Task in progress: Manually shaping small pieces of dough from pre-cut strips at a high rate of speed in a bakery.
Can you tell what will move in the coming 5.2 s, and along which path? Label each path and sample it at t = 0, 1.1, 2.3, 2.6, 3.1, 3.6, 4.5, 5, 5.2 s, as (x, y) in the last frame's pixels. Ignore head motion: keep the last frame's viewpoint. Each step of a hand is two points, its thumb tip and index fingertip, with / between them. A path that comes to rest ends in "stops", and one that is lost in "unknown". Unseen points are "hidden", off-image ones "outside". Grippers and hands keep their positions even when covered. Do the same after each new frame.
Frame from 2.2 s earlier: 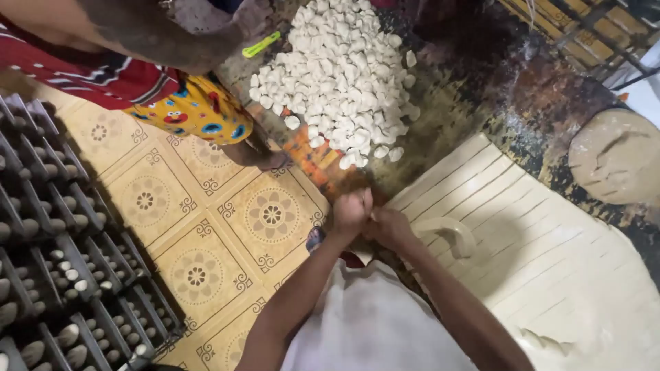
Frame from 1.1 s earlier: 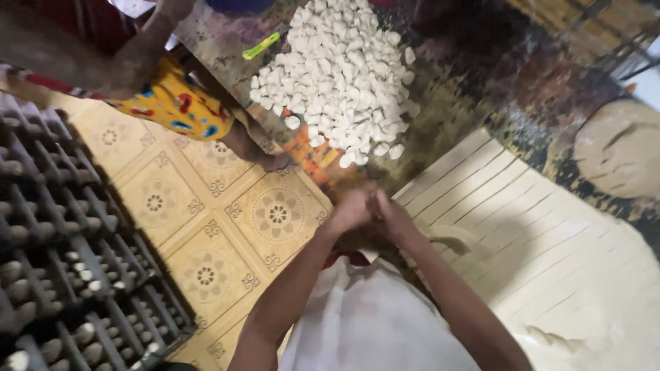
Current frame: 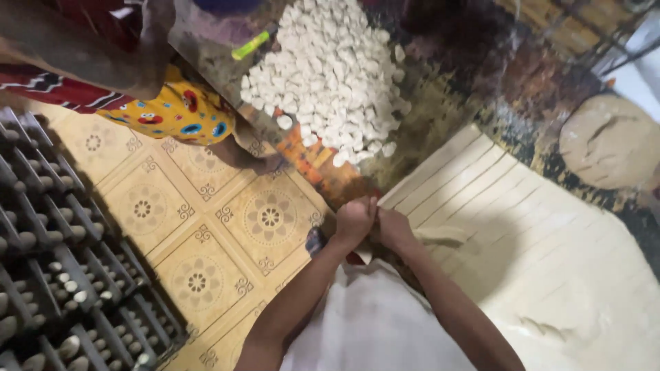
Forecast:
dough strip: (425, 234) (417, 238) (376, 209) (379, 214) (374, 207) (376, 207) (396, 189) (381, 210) (370, 220)
left hand: (377, 198)/(367, 212) (376, 197)/(367, 212) (372, 211)/(379, 206) (379, 196)/(371, 208) (375, 205)/(376, 207) (374, 159)/(362, 148) (384, 175)/(372, 156) (381, 194)/(371, 211) (370, 160)/(363, 169)
right hand: (365, 229)/(376, 221) (366, 231)/(370, 226) (369, 221)/(374, 201) (372, 221)/(378, 222) (377, 217)/(374, 204) (370, 210)/(378, 207) (388, 191)/(393, 184) (373, 218)/(380, 221) (364, 222)/(371, 221)

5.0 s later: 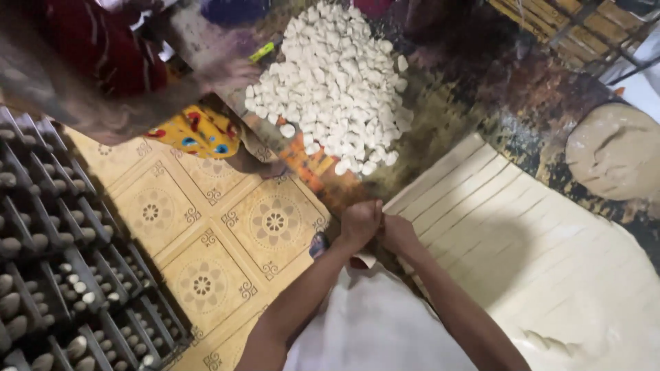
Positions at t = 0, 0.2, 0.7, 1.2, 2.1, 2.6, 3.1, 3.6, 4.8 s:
dough strip: (382, 218) (369, 230) (378, 225) (362, 216) (345, 246) (415, 256) (422, 214) (382, 196) hidden
dough strip: (433, 171) (433, 171) (433, 171) (433, 171) (433, 171) (433, 171) (433, 171) (424, 165) (351, 175)
left hand: (382, 203)/(372, 219) (371, 169)/(364, 177) (379, 205)/(375, 228) (364, 162)/(346, 137) (364, 152)/(344, 132) (372, 243)/(373, 236) (385, 186)/(383, 181) (466, 131)/(460, 137) (321, 177)/(314, 167)
right hand: (373, 227)/(381, 229) (363, 231)/(370, 231) (367, 242)/(377, 226) (348, 223)/(350, 207) (336, 251)/(341, 243) (418, 255)/(409, 255) (419, 212)/(421, 209) (377, 193)/(386, 191) (385, 185)/(396, 183)

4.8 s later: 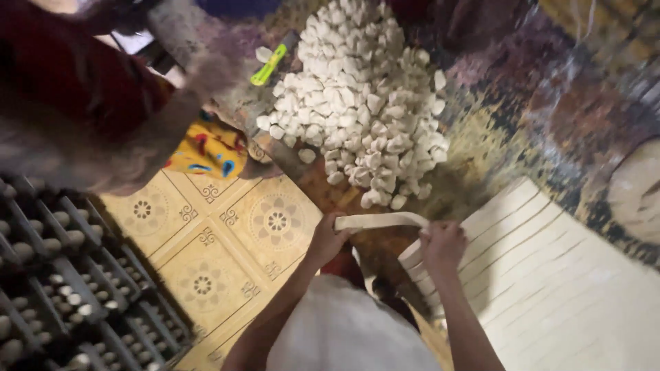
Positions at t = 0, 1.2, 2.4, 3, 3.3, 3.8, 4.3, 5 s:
dough strip: (384, 220) (495, 285) (512, 293) (511, 286) (515, 295) (514, 289) (512, 292) (516, 302)
left hand: (354, 229)/(344, 214) (430, 263)/(412, 279) (451, 241)/(436, 209) (440, 250)/(425, 262) (450, 270)/(447, 242) (443, 250)/(429, 262) (445, 266)/(434, 284) (450, 270)/(439, 276)
right hand: (422, 235)/(434, 233) (422, 282)/(428, 283) (440, 273)/(449, 270) (435, 283)/(446, 289) (445, 287)/(449, 267) (436, 289)/(442, 283) (438, 297)/(441, 285) (441, 292)/(447, 271)

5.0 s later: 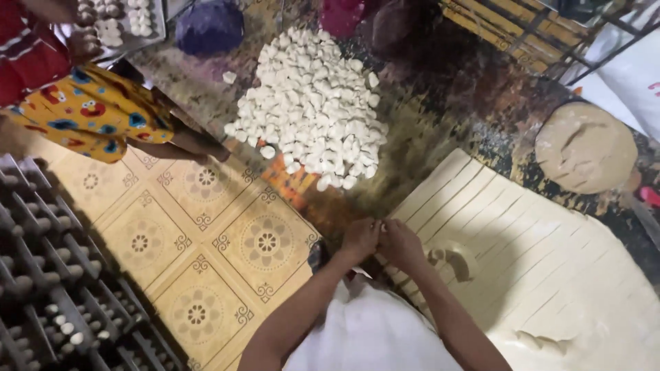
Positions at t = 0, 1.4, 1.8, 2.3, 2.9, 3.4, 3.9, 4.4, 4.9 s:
dough strip: (449, 245) (442, 259) (437, 259) (424, 254) (426, 256) (385, 232) (388, 223) (379, 212) (381, 234)
left hand: (383, 219)/(377, 230) (380, 237)/(383, 223) (379, 206)/(366, 204) (383, 217)/(376, 231) (372, 234)/(373, 227) (376, 184)/(364, 186) (386, 217)/(380, 227) (381, 213)/(377, 199) (379, 216)/(370, 231)
right hand: (377, 241)/(383, 223) (381, 232)/(381, 222) (374, 239)/(383, 247) (375, 238)/(379, 236) (376, 229)/(379, 219) (371, 225)/(383, 237) (386, 234)/(387, 230) (377, 222)/(383, 212) (379, 239)/(384, 241)

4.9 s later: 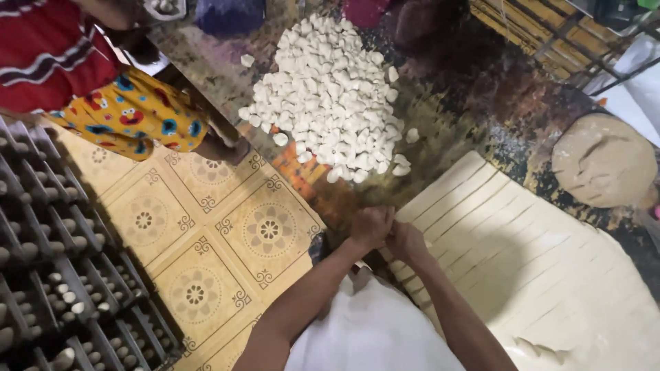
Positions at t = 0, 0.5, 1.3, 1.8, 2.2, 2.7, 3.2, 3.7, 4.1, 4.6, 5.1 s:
dough strip: (392, 229) (403, 212) (375, 233) (394, 224) (375, 237) (395, 230) (384, 221) (390, 229) (357, 247) (401, 245) hidden
left hand: (393, 210)/(382, 225) (391, 193)/(386, 171) (392, 175)/(385, 172) (395, 212)/(385, 228) (389, 180)/(383, 187) (395, 219)/(391, 233) (389, 178)/(375, 157) (393, 219)/(384, 233) (389, 164)/(369, 145) (403, 214)/(399, 210) (484, 156)/(488, 135)
right hand: (389, 234)/(393, 236) (392, 216)/(403, 211) (367, 234)/(379, 240) (386, 235)/(392, 227) (362, 242)/(376, 244) (391, 239)/(394, 226) (375, 221)/(391, 226) (385, 242)/(389, 235) (354, 244)/(364, 242) (401, 248)/(401, 242) (399, 225)/(403, 230)

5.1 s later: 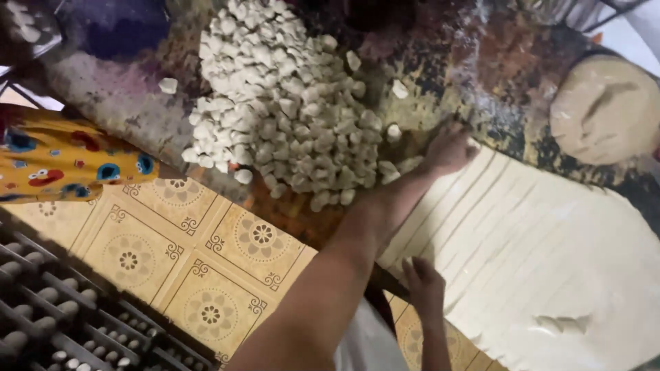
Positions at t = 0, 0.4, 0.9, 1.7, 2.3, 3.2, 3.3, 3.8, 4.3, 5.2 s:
dough strip: (425, 206) (413, 200) (354, 223) (469, 264) (470, 268) (480, 286) (470, 269) (475, 269) (487, 284) (481, 281)
left hand: (477, 147)/(477, 120) (430, 172)/(425, 163) (325, 240)/(315, 220) (396, 268)/(390, 282) (381, 241)/(366, 227) (388, 234)/(375, 215) (398, 255)/(388, 229) (393, 257)/(385, 270) (389, 252)/(384, 251) (391, 240)/(381, 252)
right hand: (406, 260)/(410, 259) (395, 216)/(407, 219) (388, 240)/(396, 234) (412, 297)/(417, 259) (382, 285)/(393, 276) (389, 282)/(396, 268) (396, 274)/(400, 251) (396, 278)/(403, 278) (409, 268)/(415, 261) (396, 286)/(409, 284)

